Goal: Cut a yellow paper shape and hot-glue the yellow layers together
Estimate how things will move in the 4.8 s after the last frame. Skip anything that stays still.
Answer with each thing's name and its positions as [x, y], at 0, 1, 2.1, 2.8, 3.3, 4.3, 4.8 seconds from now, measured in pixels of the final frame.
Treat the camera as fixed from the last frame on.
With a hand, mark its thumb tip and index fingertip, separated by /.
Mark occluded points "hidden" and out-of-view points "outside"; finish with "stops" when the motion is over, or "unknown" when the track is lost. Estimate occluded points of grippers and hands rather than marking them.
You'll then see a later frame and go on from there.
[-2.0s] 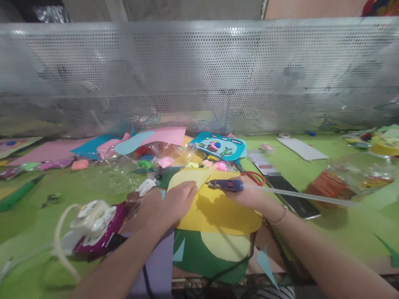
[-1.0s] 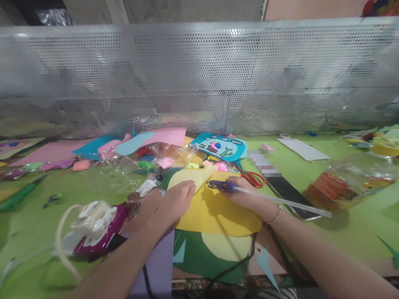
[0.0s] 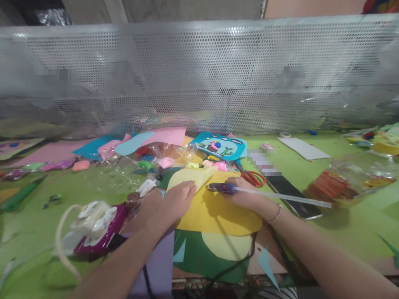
blue hot glue gun: [226, 189] [228, 186] [230, 187] [227, 188] [231, 184] [229, 183] [243, 168]
pale yellow rounded paper: [190, 176] [190, 176] [189, 177] [189, 177] [189, 177] [189, 178] [194, 185]
left hand: [194, 187]/[195, 191] [194, 187]/[195, 190] [194, 186]/[195, 191] [195, 186]/[195, 189] [195, 186]/[196, 189] [196, 188]/[199, 190] [206, 201]/[209, 195]
right hand: [227, 193]/[228, 194] [228, 193]/[231, 195] [230, 192]/[233, 195] [230, 192]/[232, 194] [231, 191]/[234, 194] [229, 188]/[231, 190] [231, 172]/[236, 177]

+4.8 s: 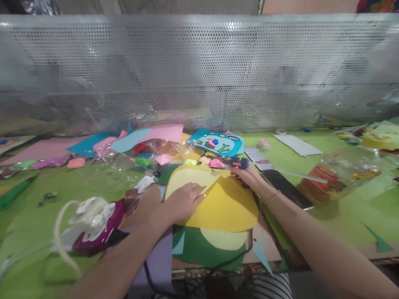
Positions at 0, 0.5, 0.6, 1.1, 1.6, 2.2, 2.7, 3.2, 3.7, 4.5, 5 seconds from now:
pale yellow rounded paper: [192, 181] [197, 187] [196, 186] [191, 182] [195, 174] [202, 189] [197, 196] [199, 220] [207, 221] [215, 225] hidden
large golden yellow paper: [213, 200] [213, 200] [213, 200] [213, 193] [212, 193] [211, 195] [211, 201] [217, 228] [216, 230] [216, 230] hidden
left hand: [204, 195]/[207, 191] [209, 206]/[219, 194] [208, 201]/[216, 189] [205, 190]/[211, 178] [192, 183]/[197, 168] [208, 210]/[224, 199] [204, 216]/[219, 209] [198, 245]/[217, 241] [222, 251]/[237, 234] [242, 258]/[236, 223] unknown
right hand: [228, 167]/[233, 173] [229, 165]/[234, 169] [228, 165]/[231, 168] [226, 165]/[230, 171] [227, 163]/[230, 170] [229, 162]/[231, 168] [230, 162]/[229, 166] [229, 171]/[228, 178] [225, 173]/[222, 180] stops

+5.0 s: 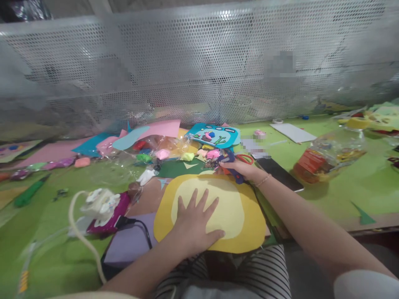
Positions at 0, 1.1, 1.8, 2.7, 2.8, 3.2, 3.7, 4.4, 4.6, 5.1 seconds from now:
blue hot glue gun: [229, 158] [240, 150] [242, 147] [240, 149] [240, 149] [238, 150] [230, 161] [223, 164] [224, 164] [238, 154]
pale yellow rounded paper: hidden [204, 207] [201, 204] [197, 171] [196, 171] [196, 170] [192, 163] [193, 163] [193, 163] [196, 165]
large golden yellow paper: hidden [207, 212] [203, 207] [199, 174] stops
right hand: [219, 164]/[218, 171] [230, 147]/[229, 157] [237, 142]/[233, 152] [237, 145]/[233, 152] [236, 145]/[232, 153] [232, 148]/[229, 156] [226, 172]/[229, 176] [219, 174]/[224, 175] [221, 175]/[229, 177] [229, 163]/[234, 162]

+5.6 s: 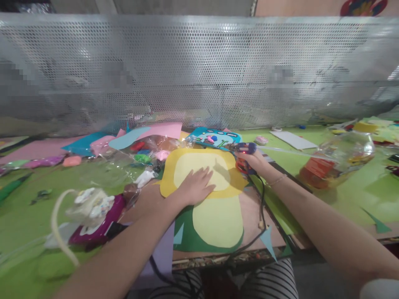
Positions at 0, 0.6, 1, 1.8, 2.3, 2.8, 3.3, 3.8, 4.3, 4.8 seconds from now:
blue hot glue gun: [246, 150] [247, 149] [248, 149] [254, 145] [259, 142] [258, 143] [258, 143] [242, 161] [234, 167] hidden
pale yellow rounded paper: [202, 171] [202, 172] [202, 172] [202, 172] [200, 175] [199, 178] [198, 179] [195, 175] stops
large golden yellow paper: [203, 174] [203, 174] [203, 174] [203, 174] [203, 174] [199, 181] [200, 184] stops
pale yellow oval paper: [218, 221] [218, 221] [218, 221] [218, 221] [218, 221] [209, 237] stops
right hand: [235, 153]/[238, 157] [236, 151]/[239, 157] [236, 152]/[241, 157] [243, 145]/[246, 149] [250, 141]/[252, 145] [249, 142]/[250, 146] [248, 142]/[250, 146] [237, 170]/[239, 176] [230, 179]/[232, 181] unknown

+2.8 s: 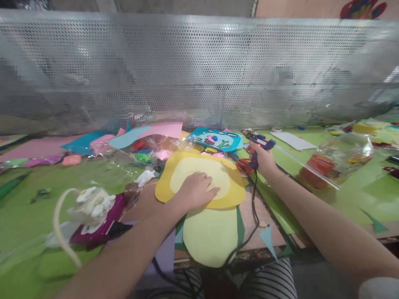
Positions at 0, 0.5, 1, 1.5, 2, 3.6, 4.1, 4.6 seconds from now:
blue hot glue gun: [259, 143] [259, 143] [243, 161] [235, 167] hidden hidden [245, 163] [243, 176]
left hand: [218, 189]/[211, 186] [219, 189]/[217, 194] [201, 168]/[202, 173] stops
right hand: [250, 142]/[251, 146] [249, 142]/[251, 146] [238, 170]/[240, 176] [231, 179]/[233, 181] unknown

